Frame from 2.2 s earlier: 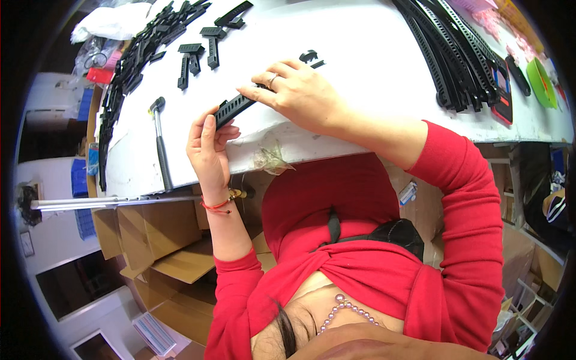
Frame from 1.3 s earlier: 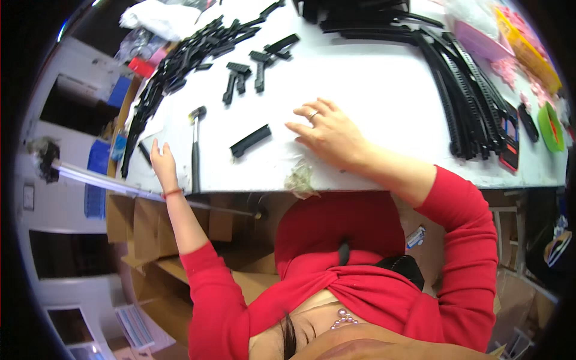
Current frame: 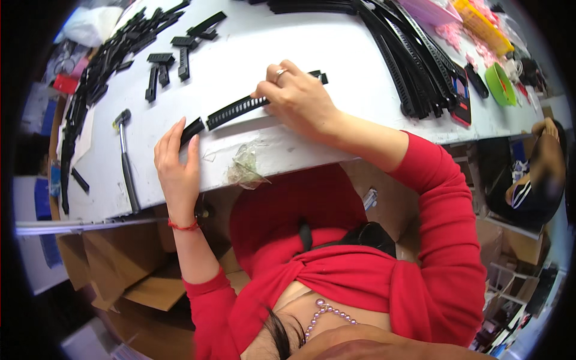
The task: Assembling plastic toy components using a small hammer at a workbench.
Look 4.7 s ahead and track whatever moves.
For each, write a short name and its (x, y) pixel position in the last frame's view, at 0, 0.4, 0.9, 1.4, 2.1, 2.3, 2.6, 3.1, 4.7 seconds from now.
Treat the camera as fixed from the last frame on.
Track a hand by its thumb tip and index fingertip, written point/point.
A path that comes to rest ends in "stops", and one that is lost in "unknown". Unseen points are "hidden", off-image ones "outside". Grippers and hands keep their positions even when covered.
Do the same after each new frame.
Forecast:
small hammer with black grip: (125, 160) (125, 160) (125, 160) (125, 160) (125, 160) (125, 160) (125, 160) (125, 160) (146, 161)
short black plastic piece: (187, 134) (190, 136) (188, 136) (191, 135) (194, 155) (200, 157) (195, 159) (195, 146) (201, 146)
long black slotted plastic strip: (266, 99) (264, 104) (268, 109) (273, 109) (277, 114) (277, 115) (277, 115) (271, 117) (281, 113)
left hand: (194, 139)/(184, 120) (194, 143)/(184, 122) (194, 142)/(183, 122) (193, 140)/(184, 121) (199, 161)/(199, 143) (200, 162)/(199, 145) (198, 161)/(199, 150) (198, 146)/(200, 139) (150, 204)/(137, 179)
right hand: (269, 97)/(264, 92) (257, 106)/(258, 100) (250, 127)/(253, 101) (263, 121)/(246, 112) (259, 127)/(255, 116) (258, 127)/(252, 116) (257, 127)/(252, 116) (255, 127)/(251, 116) (221, 141)/(226, 125)

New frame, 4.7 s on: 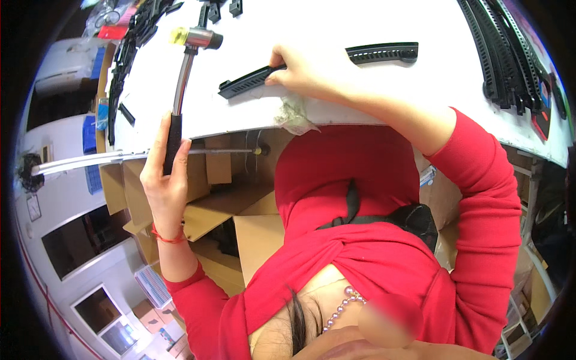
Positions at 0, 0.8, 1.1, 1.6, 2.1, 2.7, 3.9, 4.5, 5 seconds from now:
small hammer with black grip: (180, 97) (217, 111) (158, 84) (171, 82) (170, 85) (171, 94) stops
short black plastic piece: (245, 83) (246, 84) outside hidden hidden hidden hidden hidden hidden
long black slotted plastic strip: (342, 58) (343, 57) (391, 6) (464, 26) hidden hidden hidden hidden hidden
short black plastic piece: (236, 5) (236, 5) (236, 5) (236, 5) (236, 5) (240, 2) (233, 68) (233, 87) (243, 97)
long black slotted plastic strip: hidden hidden hidden hidden outside (350, 24) (345, 60) (343, 76) (346, 68)
left hand: (183, 140)/(170, 115) (205, 153)/(194, 126) (169, 112)/(157, 96) (181, 105)/(171, 92) (182, 102)/(172, 91) (235, 10)/(227, 16) (234, 73)/(230, 53) (234, 91)/(230, 77) (245, 99)/(246, 89)
right hand: (269, 80)/(277, 63) (271, 82)/(274, 64) outside outside outside (336, 24)/(335, 19) (299, 75)/(279, 55) (302, 97)/(292, 82) (299, 79)/(296, 67)

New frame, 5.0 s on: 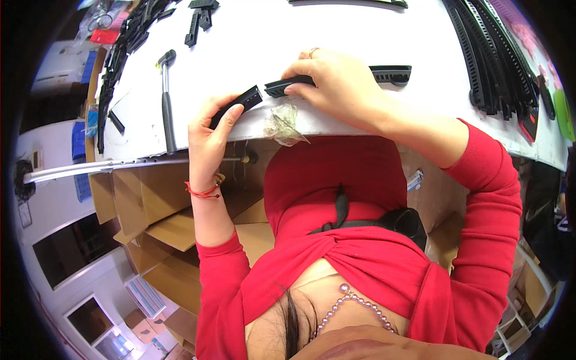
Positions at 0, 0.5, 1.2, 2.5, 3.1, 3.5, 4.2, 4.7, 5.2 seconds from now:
small hammer with black grip: (166, 99) (166, 99) (166, 99) (138, 120) (165, 81) (166, 95) stops
short black plastic piece: (237, 106) (238, 111) (236, 98) (229, 84) outside hidden hidden hidden hidden
long black slotted plastic strip: (337, 78) (336, 79) (335, 78) (327, 64) outside hidden hidden hidden hidden
short black plastic piece: (205, 19) (205, 19) (205, 19) (205, 19) (205, 19) (205, 19) (205, 18) (221, 65) (240, 81)
long black slotted plastic strip: (349, 2) (349, 2) (349, 2) (349, 2) (349, 2) (349, 2) (322, 58) (324, 68) (326, 68)
left hand: (238, 108)/(239, 98) (242, 114)/(240, 99) (241, 102)/(245, 86) (176, 157)/(158, 131) (173, 104)/(163, 91) (192, 91)/(172, 79) (212, 20)/(202, 24) (226, 74)/(217, 64) (244, 92)/(232, 66)
right hand: (291, 89)/(288, 77) (288, 89)/(288, 77) (288, 88)/(288, 77) (254, 76)/(261, 63) outside outside (317, 60)/(321, 47) (288, 81)/(286, 69) (287, 78)/(288, 66)

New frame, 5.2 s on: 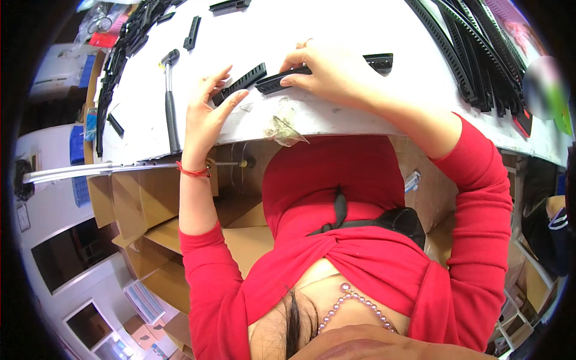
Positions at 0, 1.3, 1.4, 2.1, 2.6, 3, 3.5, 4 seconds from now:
small hammer with black grip: (169, 99) (169, 99) (169, 99) (169, 99) (169, 99) (169, 99) (201, 122) (159, 78)
short black plastic piece: (240, 84) (231, 96) (235, 104) (228, 95) (230, 91) (227, 96) (235, 97) (238, 90)
left hand: (244, 95)/(232, 69) (237, 105)/(233, 95) (239, 110)/(237, 100) (231, 98)/(233, 83) (235, 95)/(241, 81) (179, 104)/(160, 95) (184, 157)/(177, 129) (162, 122)/(152, 101)
right hand: (286, 80)/(287, 69) (285, 81)/(287, 70) (285, 80)/(287, 70) (284, 80)/(285, 70) (267, 88)/(270, 75) (252, 93)/(257, 78) (253, 92)/(259, 79) (257, 93)/(262, 77)

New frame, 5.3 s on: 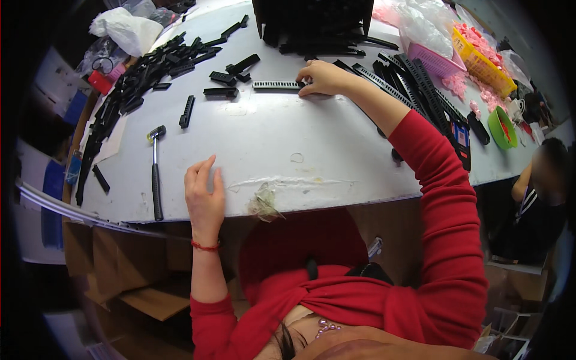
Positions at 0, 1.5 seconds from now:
long black slotted plastic strip: (293, 86) (291, 106)
right hand: (297, 94)/(300, 82) (289, 83)/(283, 67)

